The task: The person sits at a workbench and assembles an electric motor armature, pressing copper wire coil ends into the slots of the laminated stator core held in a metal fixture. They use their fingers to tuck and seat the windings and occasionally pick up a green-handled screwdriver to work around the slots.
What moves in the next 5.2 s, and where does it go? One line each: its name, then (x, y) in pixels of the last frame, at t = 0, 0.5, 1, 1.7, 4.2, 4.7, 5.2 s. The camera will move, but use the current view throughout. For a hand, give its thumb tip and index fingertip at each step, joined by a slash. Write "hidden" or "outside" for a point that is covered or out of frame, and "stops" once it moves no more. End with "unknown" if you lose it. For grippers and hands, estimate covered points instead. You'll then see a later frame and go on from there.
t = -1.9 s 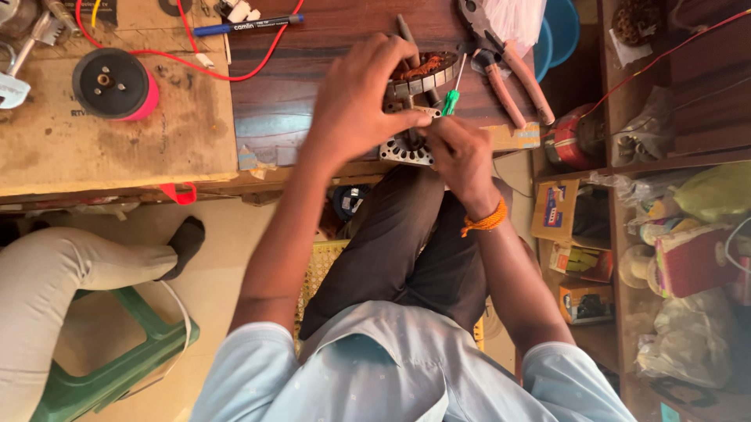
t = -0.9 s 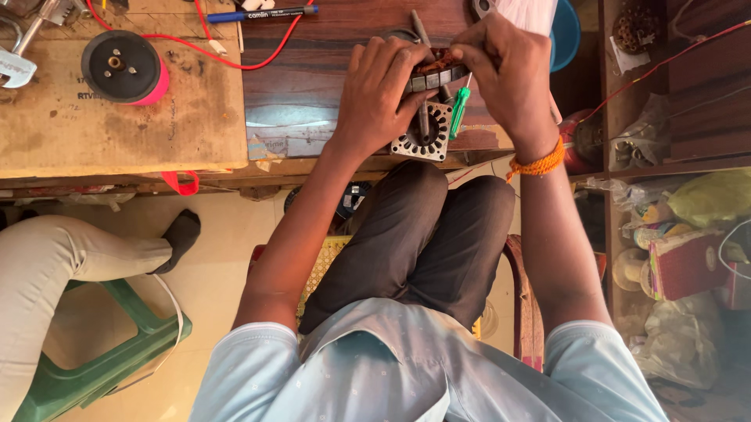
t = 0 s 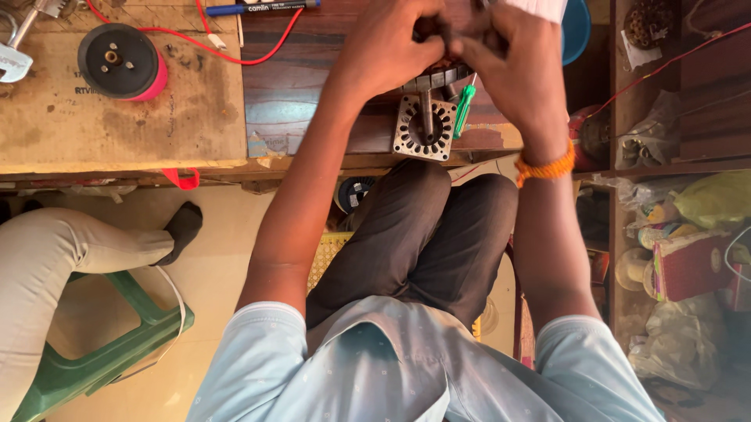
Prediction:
round copper-wound motor core on a shaft: (433, 70) (429, 73) (435, 73) (412, 80) hidden hidden (407, 73)
left hand: (440, 43)/(443, 33) (428, 56)/(437, 44) (433, 57)/(441, 47) (391, 63)/(405, 50) unknown
right hand: (461, 39)/(473, 37) (465, 77)/(467, 74) (436, 98)/(442, 97) (404, 147)/(401, 137) (512, 264)/(502, 273) (536, 290)/(537, 285) (517, 229)/(517, 203)

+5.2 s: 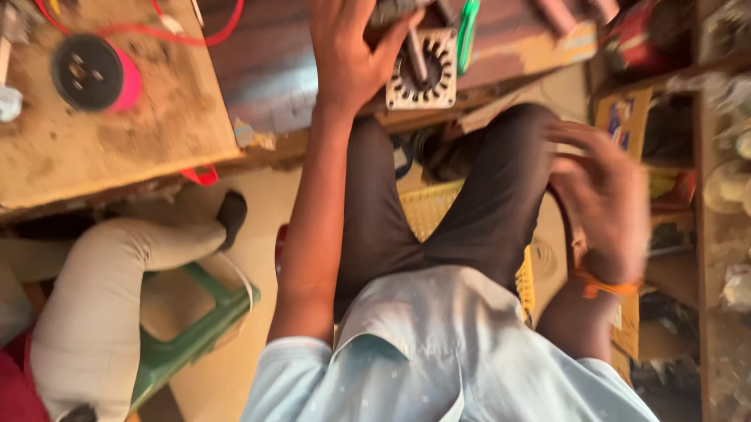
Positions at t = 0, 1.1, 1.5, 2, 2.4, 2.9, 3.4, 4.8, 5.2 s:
round copper-wound motor core on a shaft: (397, 7) outside outside outside outside outside outside outside (421, 0)
left hand: (410, 16)/(390, 0) (423, 11)/outside (425, 9)/outside outside outside outside (437, 1)/outside outside outside
right hand: (559, 169)/(556, 137) outside outside outside outside (429, 15)/(437, 10) (476, 15)/(474, 2) outside outside

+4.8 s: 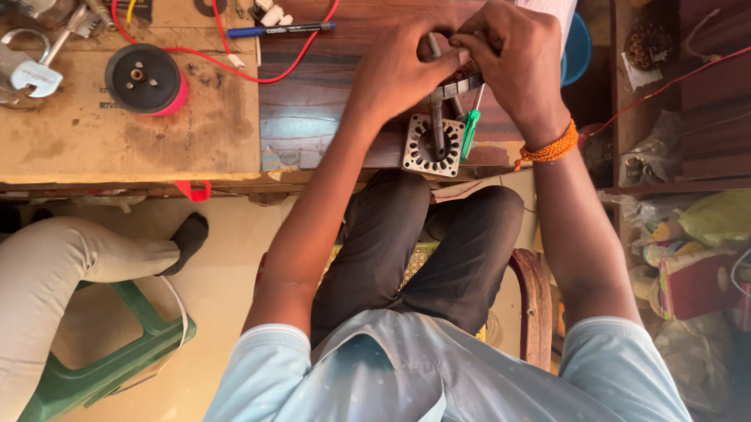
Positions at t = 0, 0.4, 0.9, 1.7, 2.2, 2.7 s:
round copper-wound motor core on a shaft: (449, 82) (436, 93) (444, 88) (447, 85) (443, 84) (431, 88)
left hand: (463, 55)/(450, 21) (436, 78)/(444, 69) (436, 77)/(444, 69) (445, 104)/(436, 73) (456, 100)/(430, 73) (436, 71)/(442, 64)
right hand: (463, 35)/(472, 32) (463, 96)/(472, 87) (447, 117)/(448, 113) (504, 96)/(507, 96) (469, 43)/(482, 43) (457, 81)/(470, 73)

